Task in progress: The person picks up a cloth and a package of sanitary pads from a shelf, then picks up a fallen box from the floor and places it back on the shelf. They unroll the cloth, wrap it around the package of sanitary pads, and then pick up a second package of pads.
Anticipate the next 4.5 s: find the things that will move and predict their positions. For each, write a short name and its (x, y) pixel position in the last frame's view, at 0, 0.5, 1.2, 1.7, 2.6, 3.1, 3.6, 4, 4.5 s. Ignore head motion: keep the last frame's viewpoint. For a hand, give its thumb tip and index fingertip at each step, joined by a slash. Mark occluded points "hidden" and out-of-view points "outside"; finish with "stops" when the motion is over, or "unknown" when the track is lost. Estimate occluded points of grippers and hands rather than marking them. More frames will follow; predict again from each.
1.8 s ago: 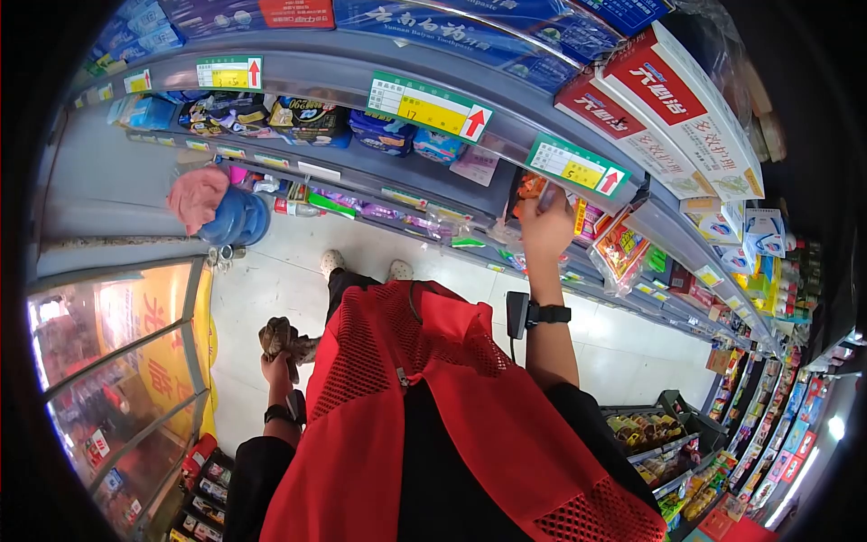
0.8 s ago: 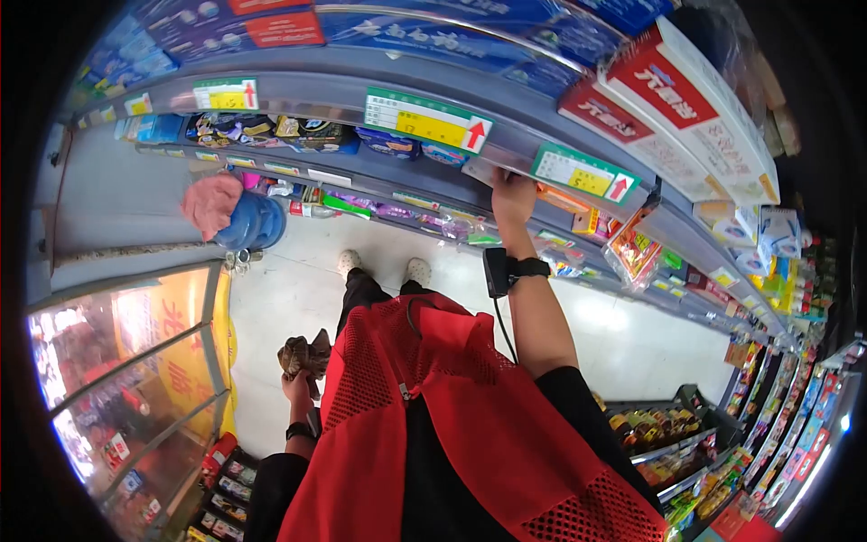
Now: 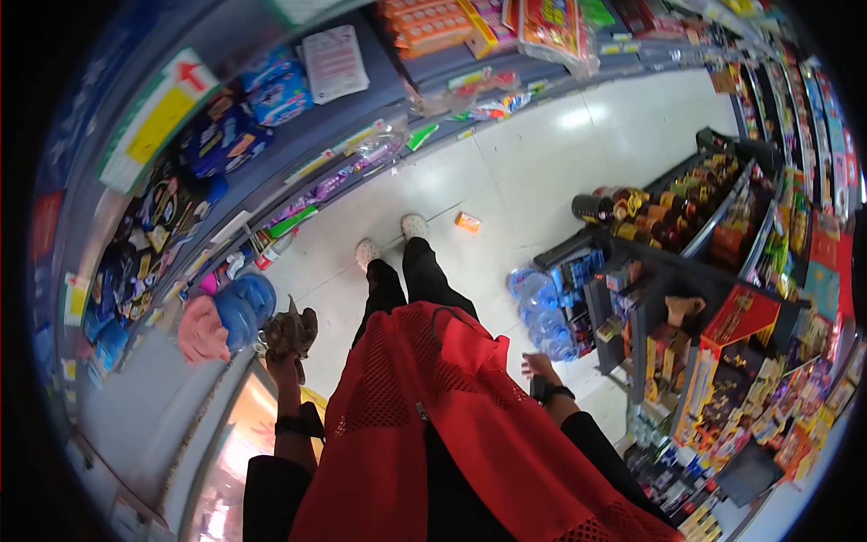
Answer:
brown cloth: (289, 333) (323, 321) (330, 334) (335, 344) (299, 324) (349, 360) (337, 331) (334, 327) (336, 322)
small orange box: (467, 222) (467, 222) (459, 224) (484, 262) (433, 114) (422, 67) (429, 54) hidden hidden
left hand: (293, 353)/(277, 343) (316, 351)/(299, 344) (347, 361)/(334, 360) (338, 365)/(322, 360) (310, 346)/(291, 344) (360, 373)/(346, 376) (352, 346)/(338, 346) (347, 341)/(330, 343) (352, 338)/(333, 338)
right hand: (522, 352)/(520, 357) (481, 240)/(488, 240) (464, 228)/(462, 220) (477, 257)/(490, 261) (461, 121)/(459, 92) (448, 62)/(441, 50) (453, 59)/(455, 30) (559, 57)/(558, 25) (597, 31)/(592, 11)

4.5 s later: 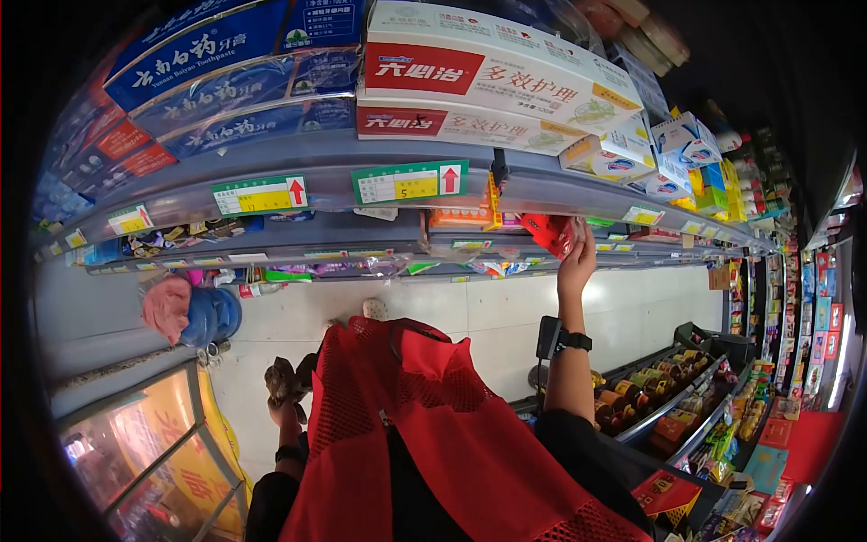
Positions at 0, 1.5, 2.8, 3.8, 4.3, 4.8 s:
brown cloth: (284, 378) (278, 380) (292, 392) (290, 388) (298, 397) (316, 409)
red and yellow snack packet: (550, 233) (550, 234) (392, 206) (403, 190) (475, 171) (419, 187)
left hand: (291, 398)/(275, 389) (287, 395)/(271, 387) (302, 407)/(290, 403) (300, 406)/(286, 402) (310, 408)/(297, 408) (326, 420)/(315, 421)
right hand: (581, 238)/(585, 220) (556, 229)/(572, 238) (417, 208)/(415, 201) (431, 174)/(446, 159) (500, 191)/(497, 183) (396, 216)/(411, 196)

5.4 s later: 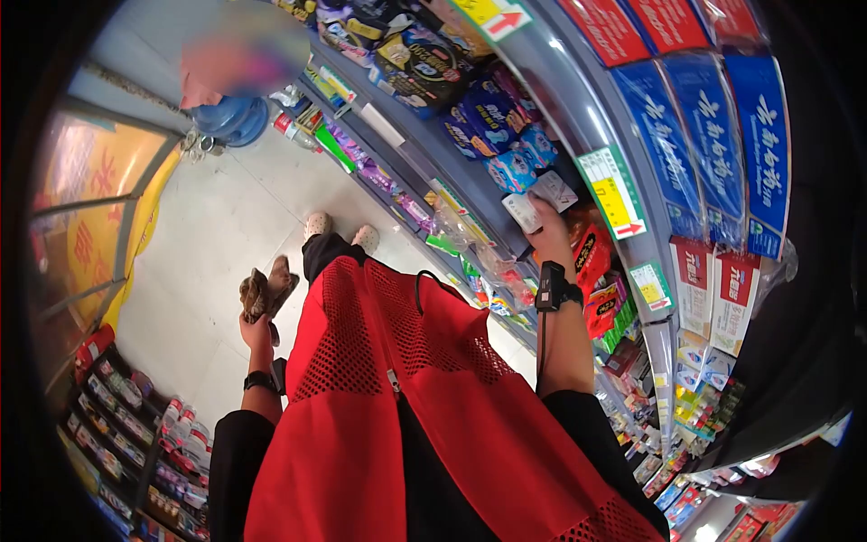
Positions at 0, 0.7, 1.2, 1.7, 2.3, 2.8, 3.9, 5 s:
brown cloth: (264, 291) (281, 258) (263, 273) (257, 279) (275, 274) (265, 283) (264, 274) (269, 268)
white and pink flat pack: (522, 211) (599, 326) (603, 336) hidden hidden hidden hidden hidden
red and yellow snack packet: (588, 251) (588, 251) (588, 251) (588, 251) (569, 270) (576, 274) (517, 222) (517, 222)
red and yellow snack packet: (603, 309) (603, 309) (603, 309) (603, 309) (603, 309) (603, 309) (603, 309) (571, 277)
left hand: (265, 316)/(251, 306) (276, 286)/(266, 272) (243, 300)/(233, 288) (241, 299)/(234, 288) (256, 306)/(247, 296) (255, 301)/(246, 292) (253, 308)/(242, 298) (252, 296)/(242, 285)
right hand: (533, 201)/(535, 192) (607, 325)/(609, 322) (619, 334)/(614, 332) (589, 299)/(608, 294) (576, 287)/(583, 281) (590, 294)/(595, 286) (560, 226)/(575, 221) (598, 291)/(603, 284)

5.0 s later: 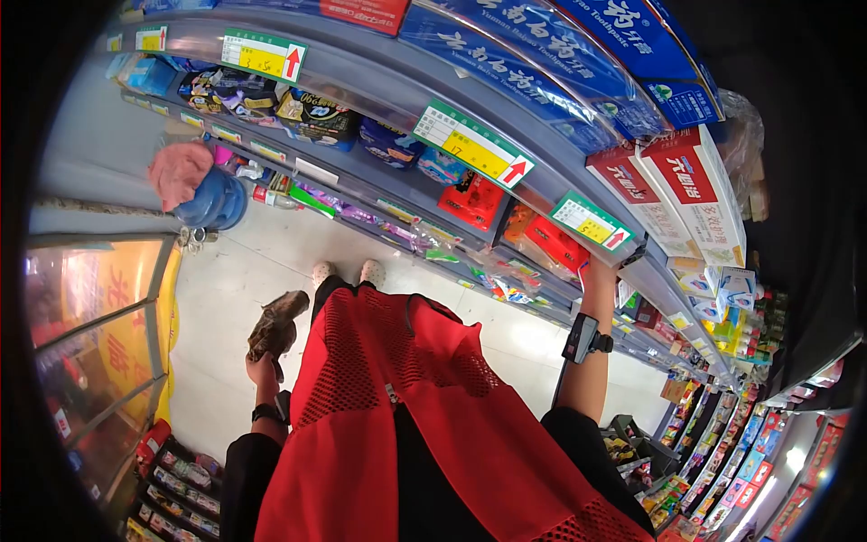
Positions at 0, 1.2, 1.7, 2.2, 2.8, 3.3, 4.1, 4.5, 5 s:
brown cloth: (276, 325) (271, 322) (275, 294) (268, 310) (273, 301) (273, 298) (272, 330) (252, 330) (274, 284)
red and yellow snack packet: (557, 244) (540, 251) stops
red and yellow snack packet: hidden (593, 280) (592, 282) (586, 281) (583, 283) (608, 290) (478, 204) (477, 213) (477, 213)
left hand: (268, 354)/(258, 347) (264, 342)/(255, 332) (258, 327)/(245, 314) (262, 328)/(251, 315) (261, 327)/(250, 314) (261, 320)/(250, 307) (260, 354)/(250, 346) (248, 350)/(236, 340) (252, 314)/(240, 299)
right hand: (588, 248)/(592, 239) (588, 299)/(604, 285) (589, 294)/(596, 290) (585, 277)/(600, 269) (585, 276)/(594, 270) (633, 296)/(638, 297) (491, 212)/(507, 207) (582, 281)/(607, 274) (612, 306)/(622, 297)

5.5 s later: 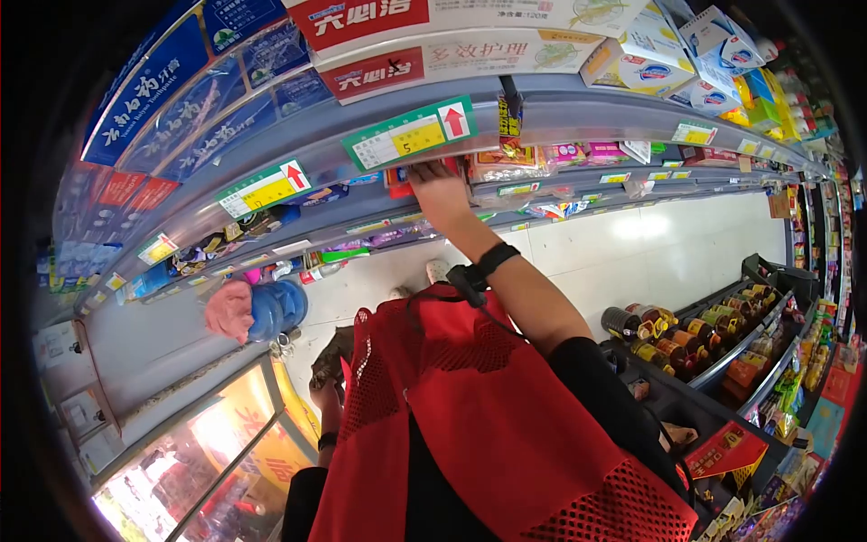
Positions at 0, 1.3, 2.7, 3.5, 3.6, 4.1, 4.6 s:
brown cloth: (329, 360) (337, 339) (372, 373) (362, 384) (358, 378) (362, 369) (369, 382)
white and pink flat pack: (635, 150) (635, 150) hidden hidden hidden (444, 165) (395, 167)
red and yellow snack packet: (507, 163) (496, 156) (409, 181) stops
left hand: (332, 379)/(319, 373) (328, 378)/(316, 371) (380, 406)/(372, 405) (365, 411)/(356, 409) (363, 409)/(354, 406) (367, 394)/(358, 393) (375, 409)/(369, 407)
right hand: (422, 183)/(418, 173) (503, 118)/(512, 92) (596, 142)/(604, 132) (608, 134)/(630, 132) (606, 133)/(625, 133) (453, 162)/(461, 153) (413, 185)/(418, 151)

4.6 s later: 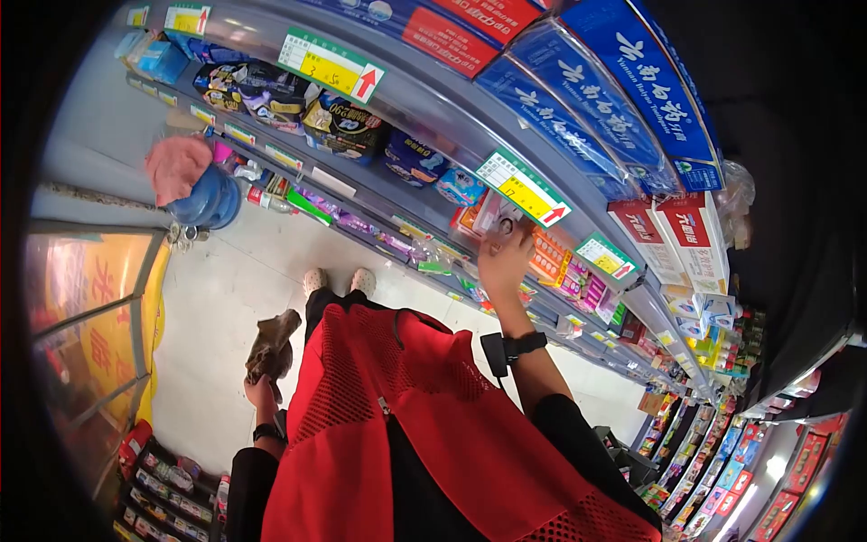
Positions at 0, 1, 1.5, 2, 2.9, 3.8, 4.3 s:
brown cloth: (272, 347) (271, 327) (261, 330) (272, 339) (235, 366) (237, 369) (224, 358)
left hand: (266, 376)/(256, 370) (256, 356)/(247, 344) (249, 354)/(238, 343) (258, 371)/(245, 361) (232, 398)/(223, 392) (231, 396)/(223, 389) (221, 390)/(212, 382)
right hand: (493, 238)/(520, 222) (600, 299)/(607, 296) (614, 294)/(619, 292) (508, 213)/(515, 210) (474, 225)/(482, 211) (460, 227)/(483, 207) (471, 219)/(493, 198)

